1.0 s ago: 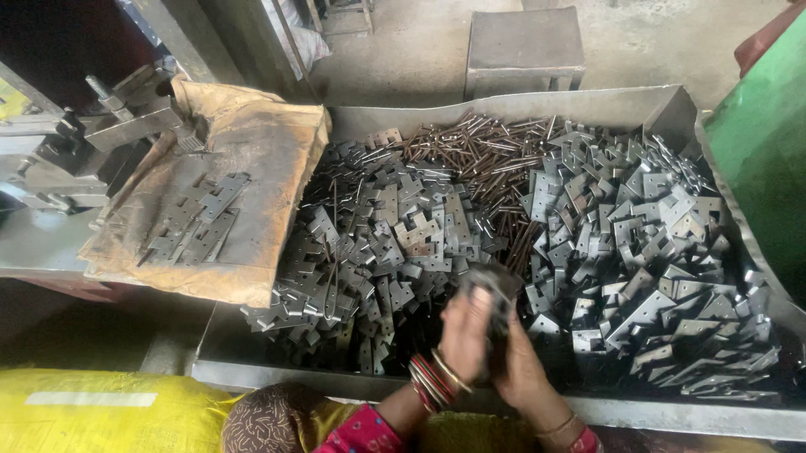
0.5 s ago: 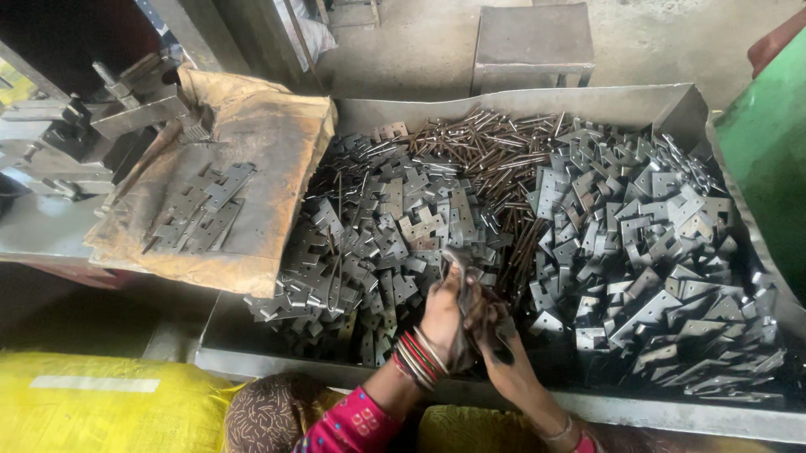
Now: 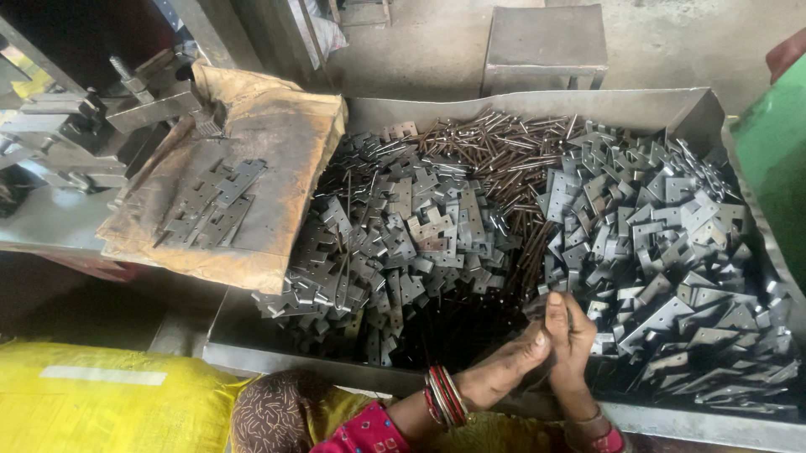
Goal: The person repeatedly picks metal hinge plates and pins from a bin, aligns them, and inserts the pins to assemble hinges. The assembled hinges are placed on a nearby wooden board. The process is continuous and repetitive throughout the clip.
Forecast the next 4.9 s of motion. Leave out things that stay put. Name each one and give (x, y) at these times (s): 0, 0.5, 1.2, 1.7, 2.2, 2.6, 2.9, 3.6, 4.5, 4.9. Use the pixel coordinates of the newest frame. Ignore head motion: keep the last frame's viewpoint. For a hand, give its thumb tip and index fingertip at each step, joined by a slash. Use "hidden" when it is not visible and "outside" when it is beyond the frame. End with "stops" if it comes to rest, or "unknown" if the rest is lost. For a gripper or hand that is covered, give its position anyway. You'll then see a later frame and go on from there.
dark grey cloth rag: (544, 330) (556, 306) (514, 300) (525, 302) (506, 293) (506, 310) (553, 287) (496, 321) (502, 308) (516, 307)
left hand: (536, 328)/(563, 311) (491, 286)/(552, 298) (520, 316)/(546, 318) (531, 325)/(548, 330) (484, 282)/(531, 285) (492, 287)/(498, 252) (550, 348)/(556, 300) (488, 269)/(500, 269) (500, 280)/(504, 286) (479, 271)/(526, 282)
right hand: (554, 298)/(541, 298) (589, 283)/(552, 274) (534, 311)/(531, 285) (544, 281)/(530, 272) (521, 319)/(511, 282) (512, 332)/(507, 305) (571, 299)/(556, 277) (574, 329)/(529, 267) (496, 320)/(482, 301) (501, 317)/(508, 281)

